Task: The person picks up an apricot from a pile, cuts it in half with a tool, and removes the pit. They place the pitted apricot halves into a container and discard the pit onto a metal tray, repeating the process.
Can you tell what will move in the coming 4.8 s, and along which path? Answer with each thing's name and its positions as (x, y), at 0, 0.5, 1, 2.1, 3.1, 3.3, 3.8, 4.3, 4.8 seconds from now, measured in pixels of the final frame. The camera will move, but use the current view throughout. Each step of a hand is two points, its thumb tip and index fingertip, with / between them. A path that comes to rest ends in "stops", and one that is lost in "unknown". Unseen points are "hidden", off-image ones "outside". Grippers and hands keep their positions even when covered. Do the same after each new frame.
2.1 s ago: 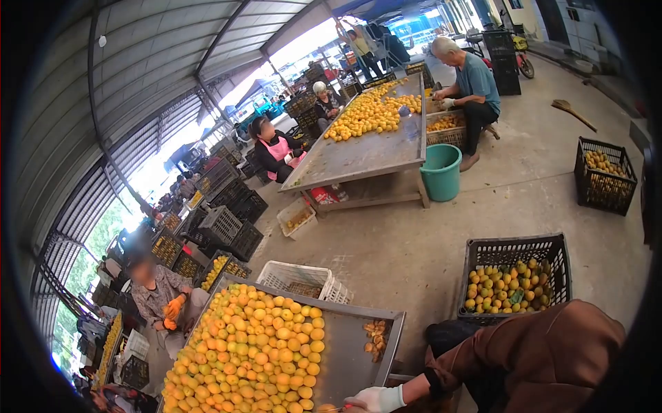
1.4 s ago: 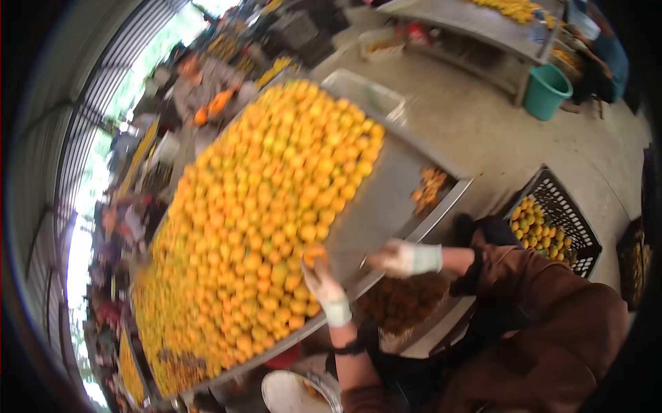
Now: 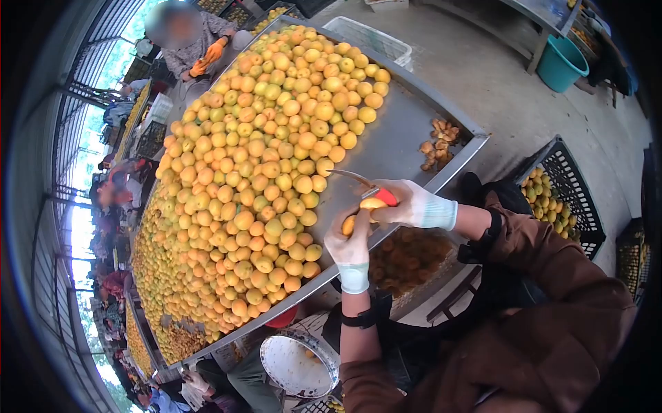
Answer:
red-handled pitting knife: (379, 193) (383, 202) (409, 176) (402, 176) (391, 190) (394, 185) (414, 164) (410, 179) (414, 183)
orange apricot: (350, 224) (324, 215) (345, 208) (357, 208) (369, 203) (368, 199) (355, 205) (351, 202) (361, 206)
apricot half: (372, 203) (385, 255) hidden hidden hidden hidden hidden hidden hidden
left hand: (363, 212)/(361, 208) (308, 218)/(319, 203) (330, 212)/(340, 193) (340, 212)/(356, 197) (380, 209)/(364, 195) (374, 206)/(364, 194) (341, 209)/(352, 194) (340, 208)/(343, 190) (349, 211)/(356, 201)
right hand: (379, 216)/(364, 199) (380, 227)/(379, 225) (389, 183)/(383, 188) (390, 174)/(381, 179) (382, 206)/(386, 196) (382, 206)/(388, 201) (390, 170)/(387, 172) (390, 187)/(384, 182) (394, 190)/(386, 190)

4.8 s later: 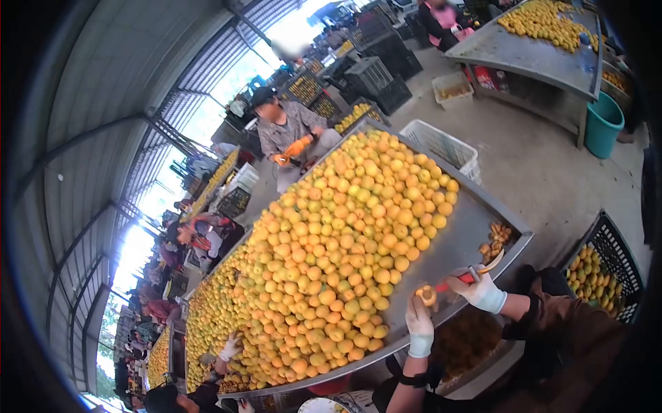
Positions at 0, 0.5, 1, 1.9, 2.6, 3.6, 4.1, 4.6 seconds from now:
red-handled pitting knife: (467, 278) (463, 275) (483, 253) (527, 210) (507, 217) (480, 242) (471, 248) (457, 269)
orange apricot: (426, 295) (428, 296) (450, 276) (469, 262) hidden hidden hidden hidden
orange apricot: hidden hidden hidden hidden hidden hidden (312, 224) (380, 279)
left hand: (416, 298)/(423, 292) (417, 295)/(428, 290) (445, 271)/(447, 260) (465, 254)/(470, 248) (385, 303)/(385, 295) (311, 228)/(299, 239) (315, 235)/(302, 234) (385, 284)/(376, 272)
right hand: (451, 283)/(446, 283) (451, 276)/(444, 282) (472, 249)/(462, 257) (516, 200)/(508, 209) (496, 218)/(499, 231) (472, 250)/(471, 257) (466, 256)/(470, 254) (455, 276)/(461, 274)

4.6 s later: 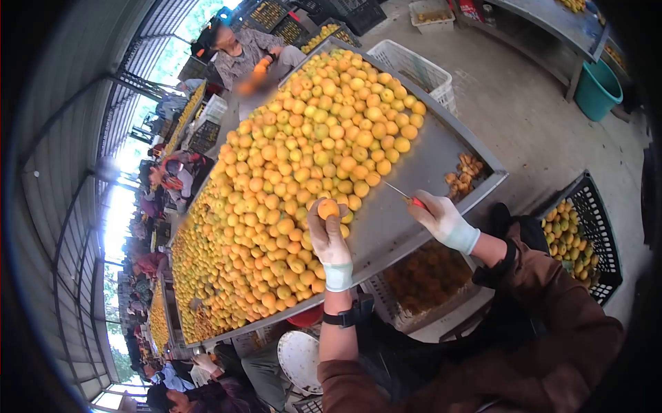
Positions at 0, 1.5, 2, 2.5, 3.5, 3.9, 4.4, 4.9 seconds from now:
red-handled pitting knife: (415, 202) (402, 231) (405, 233) (407, 232) (406, 219) (410, 217) (413, 204) (465, 333)
orange apricot: (328, 210) (360, 228) (365, 234) (372, 232) (395, 233) (393, 235) (358, 238) (364, 236)
left hand: (332, 215)/(324, 202) (367, 236)/(349, 222) (368, 241)/(358, 231) (371, 238)/(372, 231) (397, 241)/(388, 225) (389, 240)/(386, 227) (351, 241)/(362, 230) (354, 240)/(366, 228)
right hand: (412, 211)/(419, 209) (403, 243)/(403, 228) (406, 243)/(406, 226) (408, 241)/(408, 226) (395, 236)/(393, 219) (405, 237)/(395, 231) (400, 216)/(401, 229) (418, 351)/(411, 340)

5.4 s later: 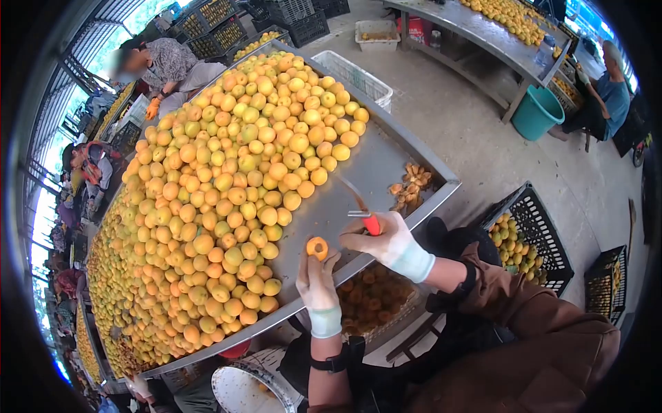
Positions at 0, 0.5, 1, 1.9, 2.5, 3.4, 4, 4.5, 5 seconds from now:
red-handled pitting knife: (368, 221) (360, 234) (363, 225) (387, 227) (385, 223) (389, 201) (422, 171) (436, 175) (426, 168)
orange apricot: (317, 248) (338, 245) (342, 240) (323, 244) (331, 249) (321, 249) (357, 310) hidden hidden
left hand: (312, 257)/(311, 238) (338, 257)/(331, 241) (341, 252)/(338, 236) (317, 253)/(317, 238) (322, 255)/(329, 242) (311, 253)/(316, 242) (351, 306)/(356, 301) (322, 328)/(321, 324) (373, 310)/(365, 312)
right hand: (350, 249)/(343, 245) (348, 248)/(351, 239) (355, 240)/(357, 238) (368, 236)/(362, 232) (368, 227)/(361, 230) (375, 194)/(369, 205) (414, 177)/(410, 192) (428, 174)/(420, 186) (420, 206)/(414, 188)

